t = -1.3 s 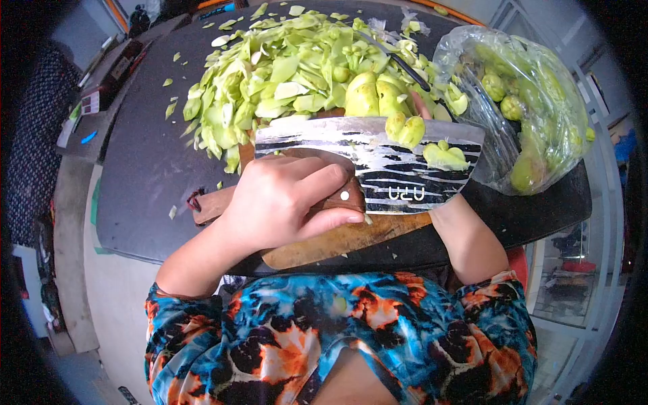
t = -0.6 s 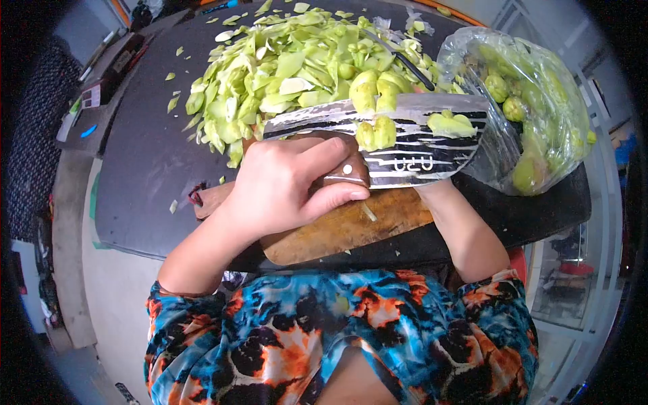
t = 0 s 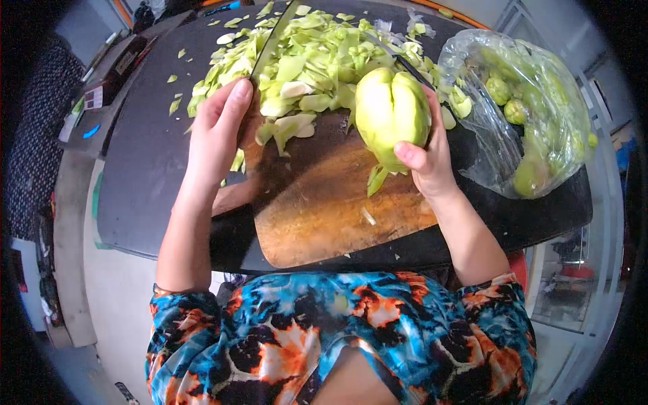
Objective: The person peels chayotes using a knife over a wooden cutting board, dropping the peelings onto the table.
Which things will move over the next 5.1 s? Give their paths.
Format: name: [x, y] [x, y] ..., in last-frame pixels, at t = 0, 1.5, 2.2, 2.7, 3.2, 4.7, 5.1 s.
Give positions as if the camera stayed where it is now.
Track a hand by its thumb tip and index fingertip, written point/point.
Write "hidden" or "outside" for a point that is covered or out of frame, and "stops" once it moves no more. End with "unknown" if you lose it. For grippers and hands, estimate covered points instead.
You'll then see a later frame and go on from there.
cleaver knife with wooden handle: [267, 53] [214, 65] [226, 55] [386, 165] [307, 69] [314, 80] [358, 104]
large green chayote: [392, 116] [364, 133] [358, 92] [397, 100] [424, 116] [426, 122] [424, 117]
left hand: [250, 84]/[256, 114] [196, 72]/[230, 95] [211, 71]/[235, 98] [351, 223]/[342, 183] [299, 117]/[285, 111] [306, 122]/[290, 117] [328, 159]/[307, 154]
right hand: [395, 144]/[406, 83] [361, 132]/[357, 105] [360, 79]/[361, 56] [444, 79]/[378, 77] [468, 90]/[390, 84] [468, 96]/[390, 94] [447, 97]/[406, 84]

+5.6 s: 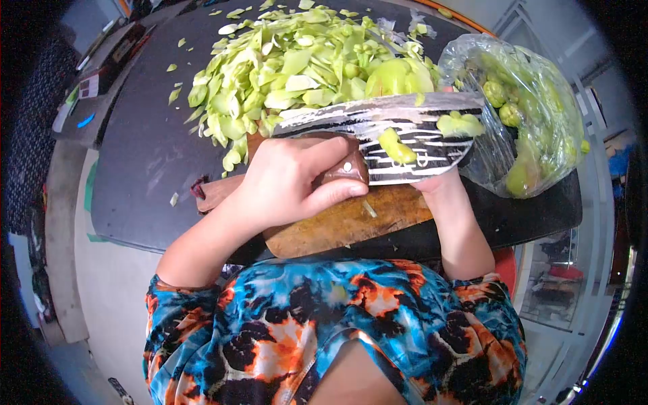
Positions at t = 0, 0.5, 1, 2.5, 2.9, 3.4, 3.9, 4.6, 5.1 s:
cleaver knife with wooden handle: [383, 140] [387, 159] [386, 158] [343, 95] [319, 66] [359, 105] [391, 195] [377, 134] [311, 82]
large green chayote: [403, 96] [412, 101] [406, 110] [423, 130] [428, 114] [431, 125] [418, 128] [423, 145] [427, 159]
left hand: [359, 193]/[330, 170] [351, 213]/[318, 188] [359, 220]/[324, 183] [320, 146]/[298, 136] [294, 107]/[286, 112] [313, 170]/[289, 154] [337, 258]/[328, 197] [329, 199]/[303, 169] [293, 117]/[279, 114]
right hand: [426, 98]/[390, 90] [442, 107]/[391, 101] [433, 109]/[398, 100] [431, 183]/[424, 83] [408, 162]/[444, 72] [420, 172]/[440, 79] [400, 135]/[418, 92] [421, 161]/[437, 84] [411, 228]/[432, 98]

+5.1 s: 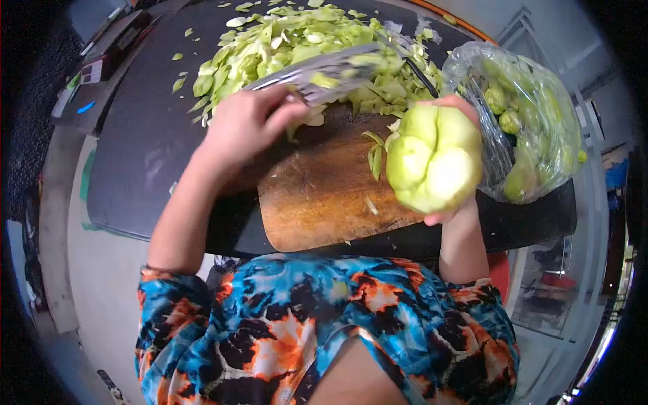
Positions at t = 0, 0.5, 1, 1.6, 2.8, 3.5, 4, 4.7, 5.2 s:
cleaver knife with wooden handle: [322, 77] [333, 62] [321, 57] [311, 51] [309, 54] [395, 184] [315, 49] [417, 169] [405, 162]
large green chayote: [433, 157] [426, 106] [394, 119] [367, 109] [430, 95] [414, 94] [418, 89] [423, 95] [408, 97]
left hand: [303, 110]/[288, 107] [305, 98]/[291, 108] [299, 95]/[294, 103] [292, 85]/[291, 97] [290, 88]/[276, 93] [357, 224]/[362, 187] [303, 96]/[300, 88] [387, 216]/[388, 177] [382, 210]/[382, 175]
right hand: [416, 222]/[441, 100] [443, 122]/[428, 85] [400, 119]/[410, 82] [353, 134]/[370, 84] [395, 117]/[448, 62] [460, 90]/[395, 77] [466, 84]/[419, 70] [465, 95]/[418, 80] [448, 92]/[403, 80]

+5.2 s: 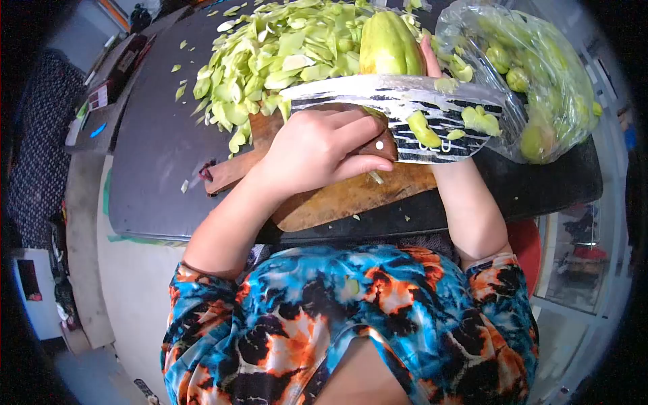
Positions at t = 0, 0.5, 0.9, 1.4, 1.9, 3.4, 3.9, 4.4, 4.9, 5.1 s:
cleaver knife with wooden handle: [397, 118] [299, 27] [392, 97] [338, 28] [372, 66] [420, 121] [418, 108] [307, 31] [404, 95] [395, 90]
large green chayote: [391, 56] [437, 44] [397, 49] [412, 54] [407, 55] [406, 56] [405, 57] [449, 50] [411, 48] [411, 46]
left hand: [381, 173]/[374, 136] [305, 65]/[296, 62] [380, 152]/[367, 120] [328, 79]/[317, 78] [364, 112]/[344, 102] [396, 169]/[387, 141] [399, 161]/[386, 128] [300, 61]/[295, 66] [384, 146]/[373, 117] [376, 138]/[362, 121]
right hand: [431, 42]/[382, 40] [469, 37]/[429, 21] [433, 49]/[406, 39] [442, 35]/[407, 29] [440, 42]/[410, 32] [447, 52]/[397, 38] [441, 68]/[423, 46] [482, 42]/[429, 22] [448, 46]/[417, 34] [444, 47]/[412, 35]

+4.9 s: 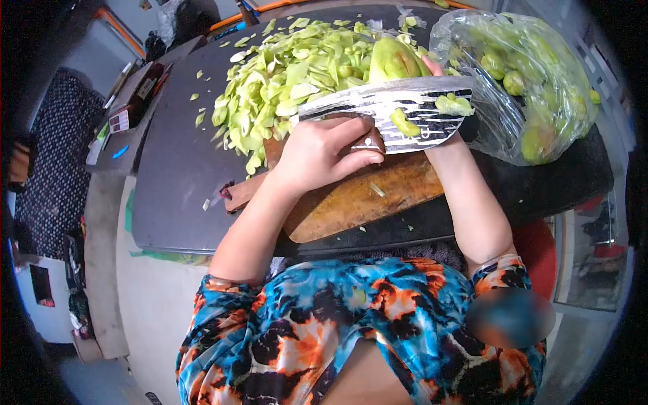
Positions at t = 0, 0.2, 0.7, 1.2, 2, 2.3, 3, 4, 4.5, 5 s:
cleaver knife with wooden handle: [390, 114] [383, 111] [382, 93] [303, 62] [327, 64] [339, 61] [398, 125] [375, 98] [296, 42] [290, 44]
large green chayote: [399, 69] [400, 66] [401, 58] [419, 73] [419, 73] [415, 74] [402, 71] [415, 63] [381, 34] [387, 38]
left hand: [376, 162]/[365, 137] [369, 155]/[357, 141] [368, 149]/[350, 134] [299, 90]/[294, 93] [318, 103]/[309, 102] [331, 110]/[317, 109] [379, 173]/[371, 142] [365, 144]/[350, 123] [292, 104]/[287, 99] [281, 90]/[282, 96]
right hand: [432, 61]/[403, 55] [429, 63]/[399, 56] [438, 57]/[406, 49] [447, 52]/[396, 46] [447, 54]/[405, 50] [449, 52]/[408, 43] [440, 52]/[386, 55] [454, 49]/[413, 41] outside [369, 38]/[384, 19]

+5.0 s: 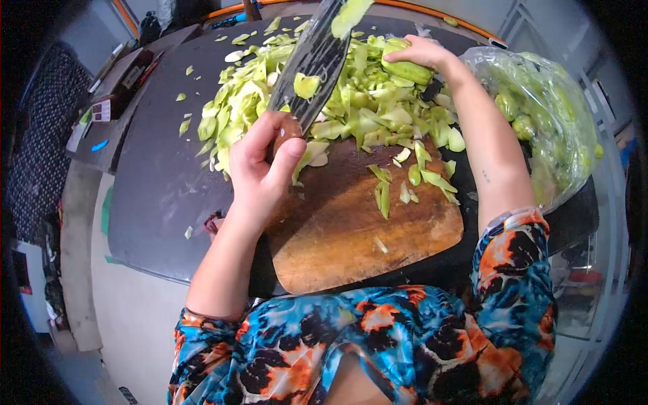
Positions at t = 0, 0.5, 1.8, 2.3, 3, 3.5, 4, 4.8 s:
cleaver knife with wooden handle: [312, 69] [273, 73] [275, 79] [413, 205] [410, 185] [417, 186] [385, 126] [342, 88]
large green chayote: [407, 63] [404, 162] [373, 179] [450, 131] [433, 129] [424, 136] [438, 144] [454, 137]
left hand: [296, 135]/[291, 134] [269, 117]/[282, 124] [275, 114]/[287, 127] [391, 246]/[383, 226] [386, 238]/[379, 200] [394, 230]/[386, 194] [365, 180]/[350, 168] [325, 137]/[315, 137]
right hand: [387, 59]/[403, 38] [437, 178]/[382, 131] [368, 188]/[363, 142] [483, 115]/[434, 110] [466, 115]/[423, 101] [450, 123]/[410, 110] [469, 121]/[422, 108] [497, 122]/[438, 102]

